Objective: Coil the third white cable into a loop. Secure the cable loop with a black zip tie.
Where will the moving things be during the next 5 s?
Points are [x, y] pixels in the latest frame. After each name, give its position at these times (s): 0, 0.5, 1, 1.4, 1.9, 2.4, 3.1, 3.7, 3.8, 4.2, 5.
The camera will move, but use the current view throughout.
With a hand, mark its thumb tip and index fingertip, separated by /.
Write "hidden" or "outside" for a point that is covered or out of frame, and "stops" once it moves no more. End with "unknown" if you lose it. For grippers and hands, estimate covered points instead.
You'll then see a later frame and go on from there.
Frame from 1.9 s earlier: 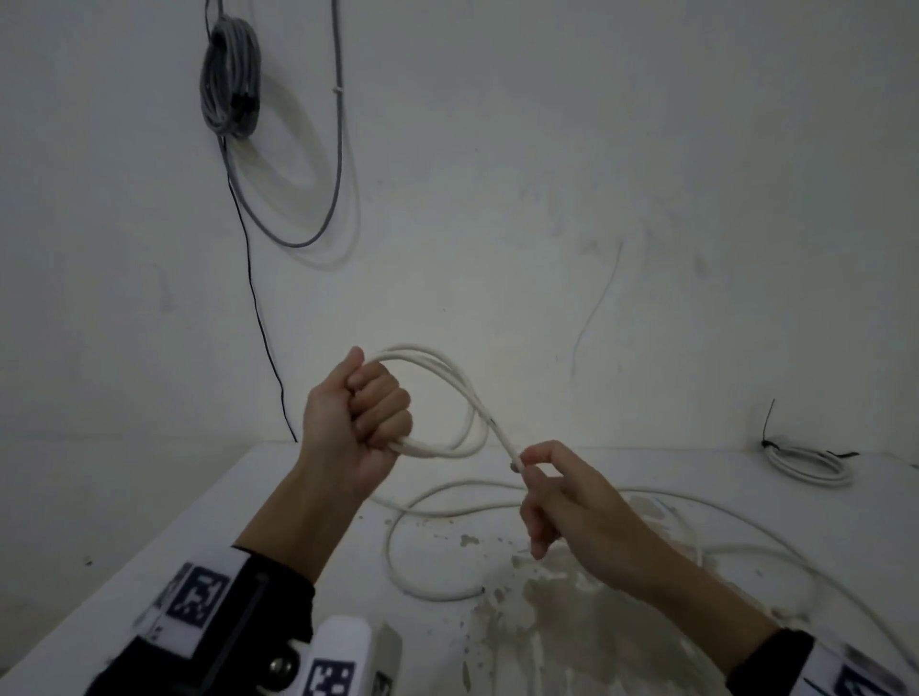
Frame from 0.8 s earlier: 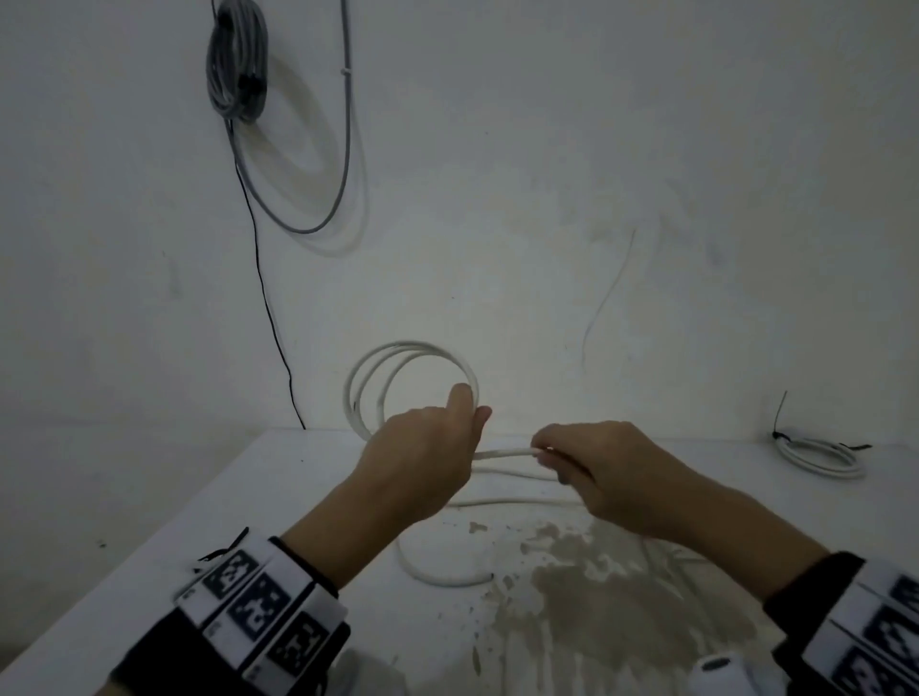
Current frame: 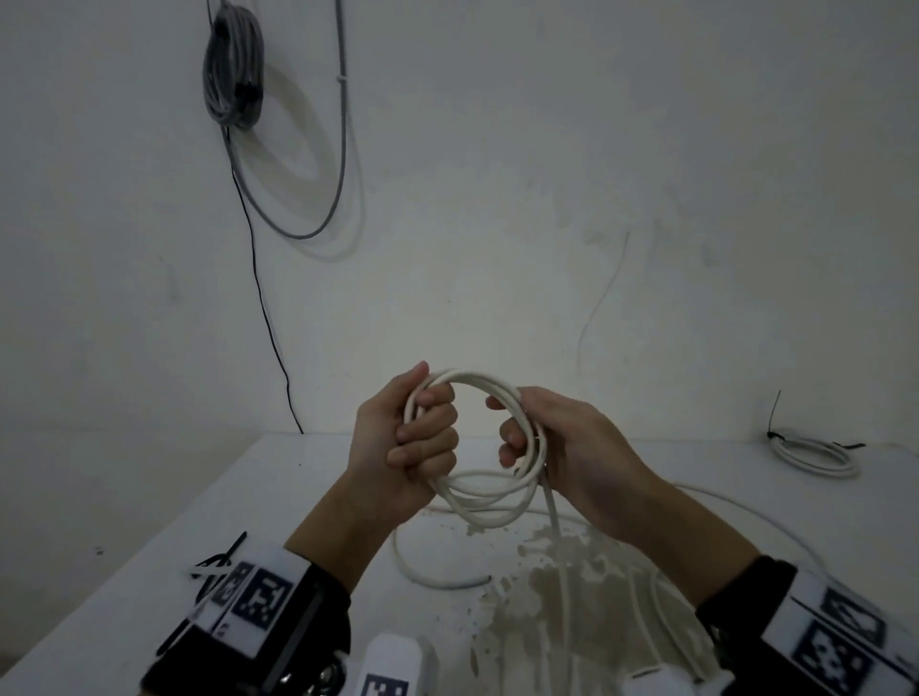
white cable (third): [477, 445] [494, 424] [399, 339] [399, 374] [507, 498] [516, 482] [504, 459] [461, 511] [446, 516] [358, 533] [161, 674]
left hand: [448, 365]/[445, 404] [452, 343]/[451, 396] [311, 292]/[326, 328] [457, 369]/[461, 412] [505, 397]/[485, 440] [486, 374]/[514, 434] [453, 383]/[487, 425] [451, 426]/[438, 466] [436, 428]/[424, 470] [343, 442]/[353, 493] [190, 577]/[187, 625]
right hand: [523, 396]/[486, 414] [536, 384]/[527, 380] [526, 498]/[512, 465] [498, 502]/[478, 485] [507, 401]/[477, 402] [523, 400]/[542, 448] [529, 391]/[512, 416] [483, 447]/[482, 406] [462, 457]/[446, 421] [373, 450]/[371, 468] [239, 546]/[236, 585]

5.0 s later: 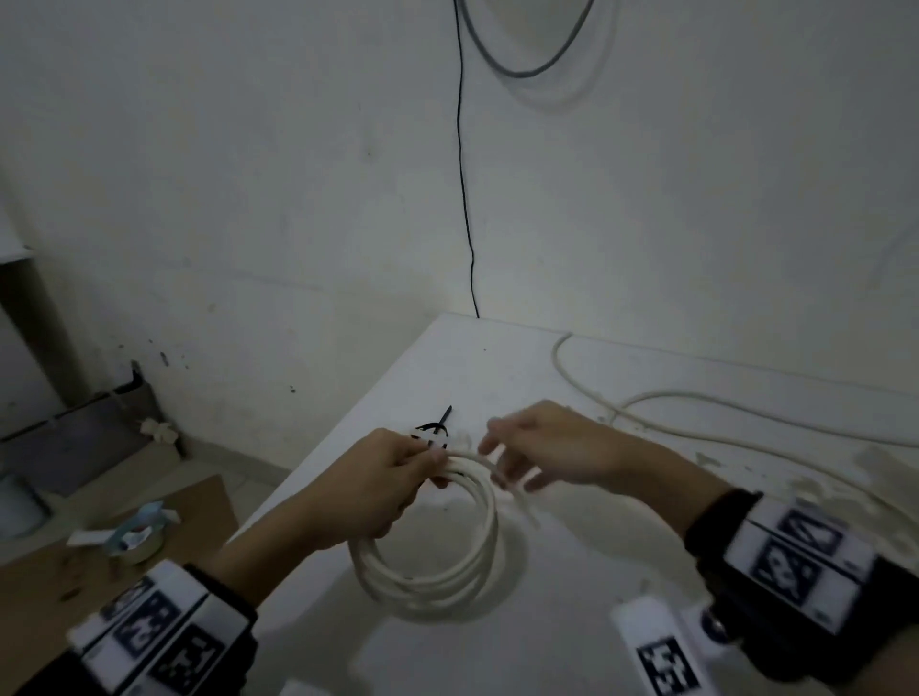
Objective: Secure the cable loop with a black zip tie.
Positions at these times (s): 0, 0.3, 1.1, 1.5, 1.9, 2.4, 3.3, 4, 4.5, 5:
white cable (third): [427, 531] [402, 548] [537, 516] [745, 498] [843, 513] [851, 517] outside outside outside outside
black zip tie: [438, 426] [440, 450] [566, 376] [738, 383] [877, 359] [828, 525] [859, 450] [906, 427] [916, 406] outside
left hand: [443, 445]/[444, 491] [424, 454]/[424, 500] [548, 418]/[556, 468] [814, 429]/[753, 438] [917, 475]/[849, 461] outside/[843, 460] [893, 435]/outside outside [899, 375]/outside outside
right hand: [484, 425]/[479, 463] [465, 473]/[455, 472] [618, 360]/[589, 357] [826, 377]/[805, 369] outside outside/[905, 455] outside outside/[887, 488] outside outside

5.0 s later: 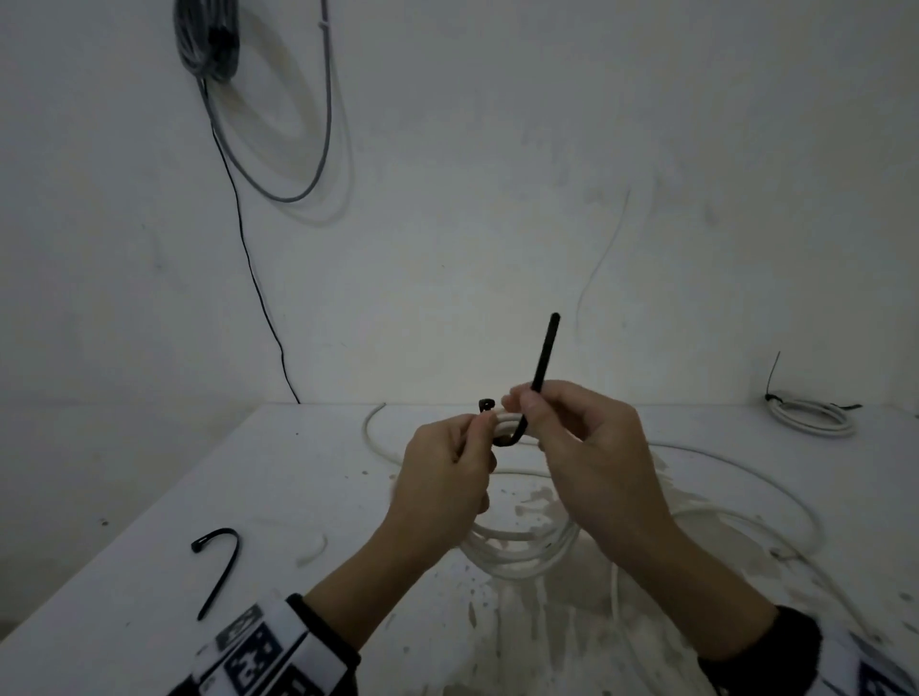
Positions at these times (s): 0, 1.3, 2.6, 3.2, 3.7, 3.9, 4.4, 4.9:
white cable (third): [517, 502] [510, 498] [488, 514] [503, 516] [506, 523] [519, 530] [535, 509] [529, 503]
black zip tie: [528, 405] [506, 430] [513, 449] [535, 448] [532, 453] [540, 433] [521, 400] [541, 380]
left hand: [489, 410]/[507, 458] [499, 415]/[485, 469] [500, 429]/[496, 471] [527, 449]/[510, 487] [520, 443]/[514, 478] [537, 448]/[527, 486] [490, 414]/[526, 425] [487, 402]/[519, 401]
right hand: [525, 395]/[508, 384] [522, 401]/[503, 399] [507, 429]/[510, 451] [520, 430]/[541, 445] [510, 417]/[513, 420] [537, 380]/[541, 375] [519, 355]/[534, 362] [534, 358]/[539, 340]

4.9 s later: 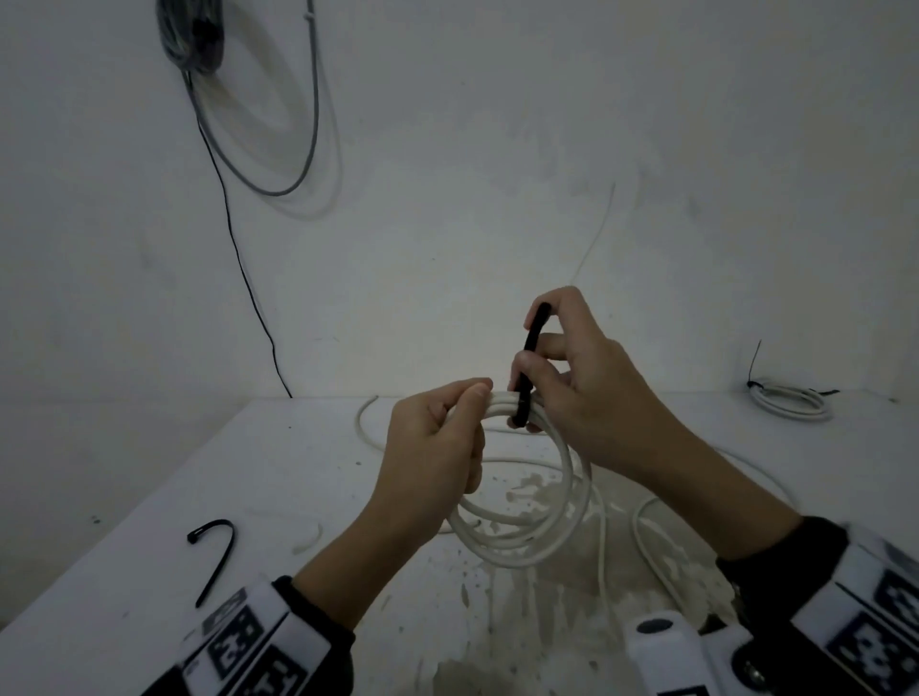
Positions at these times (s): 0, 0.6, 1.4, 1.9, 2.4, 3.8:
white cable (third): [517, 482] [524, 511] [515, 493] [513, 490] [516, 482] [490, 413]
left hand: [476, 387]/[507, 386] [515, 387]/[511, 449] [521, 390]/[542, 394] [523, 393]/[541, 403] [515, 375]/[539, 394] [430, 329]/[441, 389]
right hand: [520, 344]/[525, 326] [512, 365]/[506, 354] [532, 356]/[542, 355] [539, 329]/[536, 336] [532, 336]/[521, 354] [519, 442]/[511, 436]

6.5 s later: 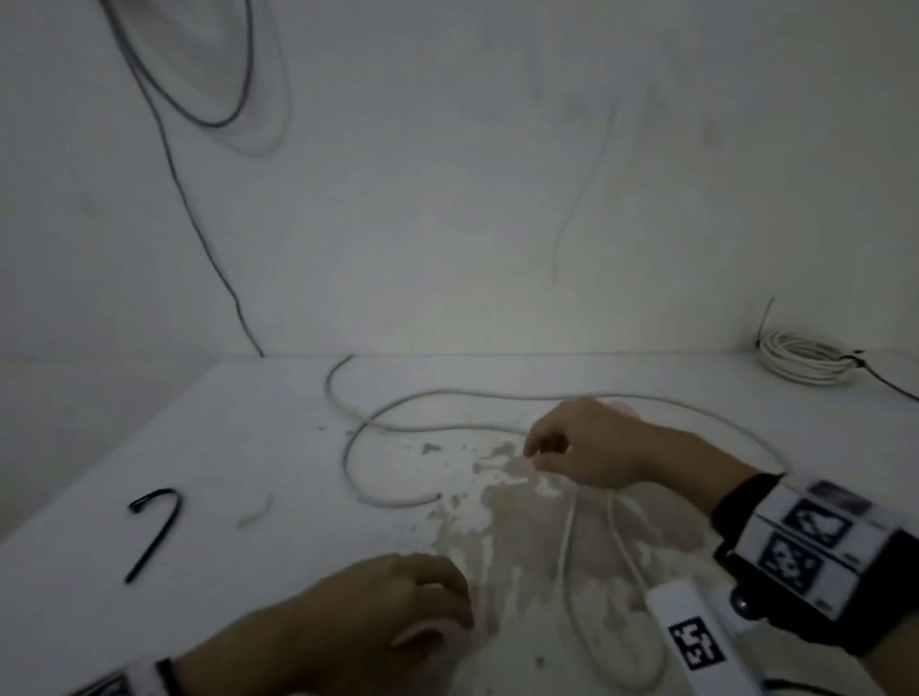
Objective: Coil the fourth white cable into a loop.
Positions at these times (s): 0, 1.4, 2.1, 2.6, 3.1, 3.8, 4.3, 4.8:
white cable (fourth): [661, 400] [487, 362] [394, 359] [472, 366] [485, 316] [372, 246] [366, 286] [384, 292]

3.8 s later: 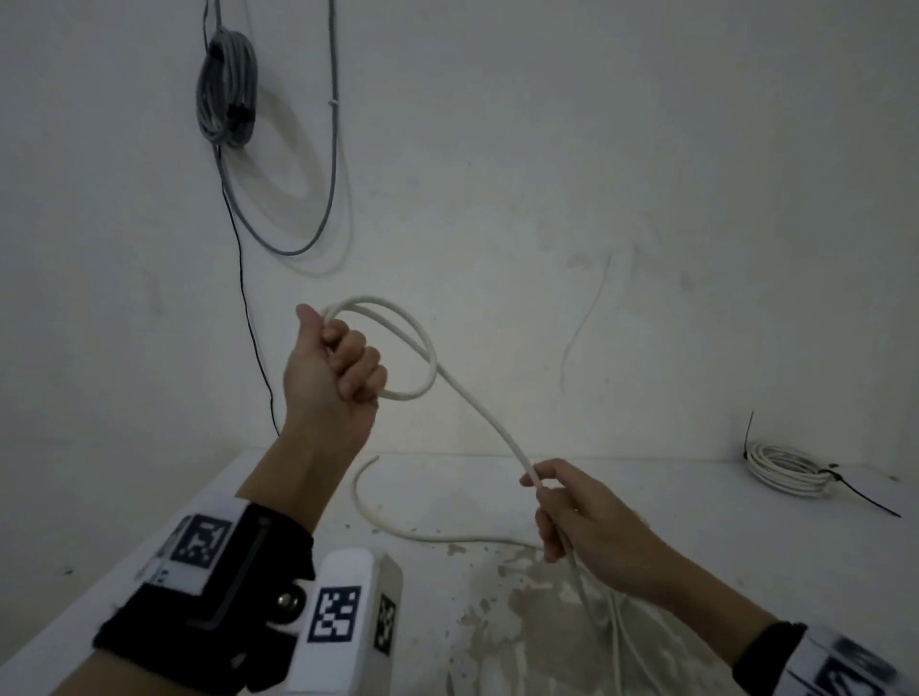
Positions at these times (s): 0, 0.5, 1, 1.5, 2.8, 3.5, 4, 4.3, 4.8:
white cable (fourth): [419, 359] [410, 392] [421, 396] [461, 412] [444, 484] [412, 415] [419, 416] [417, 418] [414, 406]
left hand: [304, 301]/[335, 338] [485, 397]/[477, 414] [453, 420]/[394, 445] [418, 333]/[413, 385] [442, 411]/[437, 460] [364, 341]/[372, 373] [389, 339]/[390, 373] [395, 359]/[400, 375] [453, 385]/[459, 410]
right hand: [537, 484]/[520, 490] [485, 439]/[484, 442] [583, 377]/[631, 368] [545, 415]/[532, 391] [646, 319]/[635, 367] [511, 508]/[490, 488] [493, 530]/[467, 504] [480, 537]/[447, 516] [551, 401]/[465, 483]

